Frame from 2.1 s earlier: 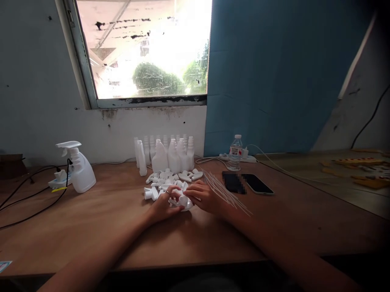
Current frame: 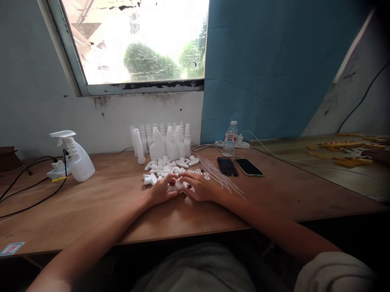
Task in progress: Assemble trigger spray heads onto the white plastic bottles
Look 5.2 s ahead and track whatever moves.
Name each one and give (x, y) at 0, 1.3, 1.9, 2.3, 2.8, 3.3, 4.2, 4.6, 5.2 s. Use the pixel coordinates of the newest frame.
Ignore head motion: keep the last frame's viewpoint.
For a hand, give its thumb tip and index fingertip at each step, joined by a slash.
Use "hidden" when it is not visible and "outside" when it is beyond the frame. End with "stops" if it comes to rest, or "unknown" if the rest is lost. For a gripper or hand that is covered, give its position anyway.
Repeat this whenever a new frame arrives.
thin white dip tube: hidden (209, 165) (211, 151) (193, 158) (188, 158) (186, 159) (171, 156) (180, 153) (176, 154)
left hand: (179, 191)/(178, 179) (180, 194)/(181, 181) (181, 194)/(183, 181) (183, 194)/(184, 190) (184, 194)/(186, 188) (183, 194)/(186, 187) (183, 195)/(181, 194) (181, 192)/(180, 190) (145, 158)/(131, 154)
right hand: (184, 189)/(180, 185) (211, 166)/(211, 169) (212, 159)/(212, 160) (194, 172)/(196, 171) (185, 173)/(186, 172) (184, 177)/(185, 176) (182, 182)/(186, 189) (180, 188)/(177, 185) (180, 198)/(176, 189)

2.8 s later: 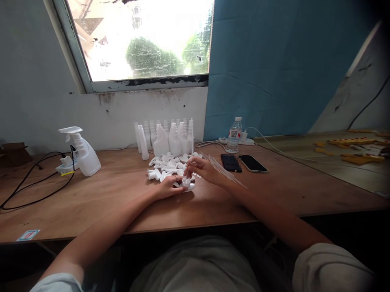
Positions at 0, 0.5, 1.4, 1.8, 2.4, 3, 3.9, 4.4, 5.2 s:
white trigger spray head: (186, 184) (187, 184) (188, 187) (184, 186) (183, 185) (184, 184) (187, 182) (197, 145) (190, 132)
white plastic bottle: (143, 144) (143, 144) (143, 144) (143, 144) (142, 141) (144, 144) (144, 147) (161, 146) (193, 179)
thin white dip tube: (192, 152) (190, 154) (175, 152) (183, 149) (180, 150) (182, 148) (171, 155) hidden hidden
left hand: (187, 188)/(190, 182) (187, 188)/(189, 182) (187, 189)/(185, 189) (184, 186)/(183, 185) (148, 154)/(135, 150) (142, 156)/(139, 152) (137, 151)/(137, 147) (152, 152)/(150, 145) (189, 195)/(184, 184)
right hand: (189, 167)/(190, 167) (188, 172)/(189, 171) (186, 177)/(189, 183) (184, 182)/(181, 180) (184, 192)/(180, 183) (183, 185)/(183, 177) (181, 177)/(182, 175) (196, 135)/(198, 134) (190, 131)/(184, 132)

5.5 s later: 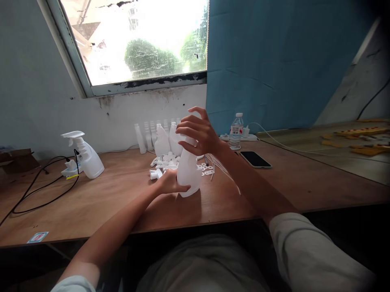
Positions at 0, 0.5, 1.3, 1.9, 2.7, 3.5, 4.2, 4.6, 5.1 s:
white trigger spray head: (190, 130) (186, 131) (180, 132) (182, 134) (182, 131) (183, 134) stops
white plastic bottle: (189, 173) (191, 171) (188, 175) (182, 176) stops
left hand: (188, 188)/(185, 182) (196, 184)/(189, 181) (188, 134)/(185, 128) (183, 133)/(184, 128) (185, 128)/(184, 124) (184, 131)/(186, 129) stops
right hand: (181, 140)/(177, 136) (185, 139)/(196, 132) (184, 149)/(180, 144) (189, 148)/(178, 145) (188, 140)/(176, 146) (185, 142)/(177, 146) (183, 143)/(177, 149) (185, 140)/(177, 150) (186, 141)/(177, 151)

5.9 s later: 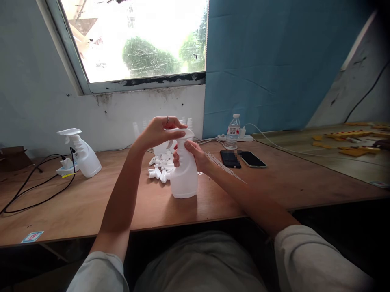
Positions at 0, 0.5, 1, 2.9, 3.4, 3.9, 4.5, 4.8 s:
white trigger spray head: (184, 134) (186, 135) (187, 136) (80, 134) stops
white plastic bottle: (184, 176) (186, 178) (190, 179) (98, 162) (98, 162) (99, 163) (97, 155) (92, 155)
left hand: (187, 134)/(183, 133) (189, 133)/(187, 133) (169, 111)/(177, 122) (86, 134)/(76, 134) unknown
right hand: (187, 142)/(178, 148) (191, 140)/(178, 151) (187, 155)/(181, 154) (162, 194)/(156, 193) stops

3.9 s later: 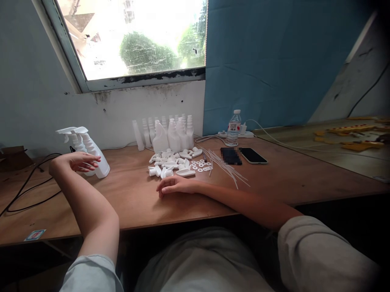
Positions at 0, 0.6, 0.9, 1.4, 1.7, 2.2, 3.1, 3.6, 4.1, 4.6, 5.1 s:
white plastic bottle: (99, 161) (96, 154) (92, 154) (90, 154) (89, 157) (92, 162) stops
white trigger spray head: (155, 171) (155, 171) (155, 171) (155, 171) (155, 171) (155, 171) (155, 171) (155, 170) (178, 177) stops
small white ring gasket: hidden hidden hidden hidden hidden hidden hidden (193, 160) (182, 161) (180, 170) (180, 172)
left hand: (106, 158)/(101, 161) (116, 164)/(110, 163) (116, 167)/(108, 164) (117, 164)/(111, 165) (124, 165)/(118, 165) (144, 160)/(144, 163) (150, 173)/(155, 165) (152, 169)/(153, 167) (174, 176)/(174, 174) (176, 181)/(175, 177) (176, 181)/(176, 178)
right hand: (162, 192)/(158, 193) (162, 192)/(158, 193) (162, 193)/(158, 193) (162, 193)/(158, 194) (162, 193)/(159, 194) (183, 164)/(186, 167) (196, 163)/(193, 161) (195, 160)/(193, 158) (184, 163)/(181, 159) (182, 173)/(178, 168) (183, 175)/(179, 170)

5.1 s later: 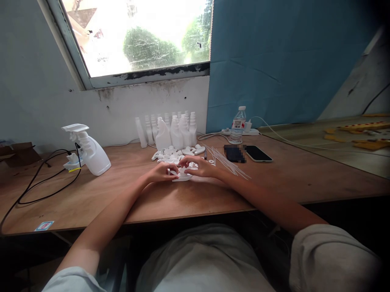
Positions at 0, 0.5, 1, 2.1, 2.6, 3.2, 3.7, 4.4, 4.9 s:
thin white dip tube: hidden hidden hidden hidden (213, 152) (211, 143) (197, 132) (189, 141) (182, 139)
left hand: (178, 178)/(178, 175) (177, 178)/(181, 169) (180, 180)/(183, 173) (181, 176)/(181, 174) (181, 175)/(181, 173) (181, 176)/(180, 174) (181, 177)/(180, 167) (181, 177)/(184, 168) (181, 177)/(184, 170)
right hand: (185, 172)/(181, 167) (185, 174)/(184, 171) (184, 175)/(185, 173) (184, 174)/(183, 174) (214, 153)/(215, 155) (212, 147)/(214, 150) (191, 151)/(194, 150) (183, 162)/(185, 164) (183, 164)/(186, 168)

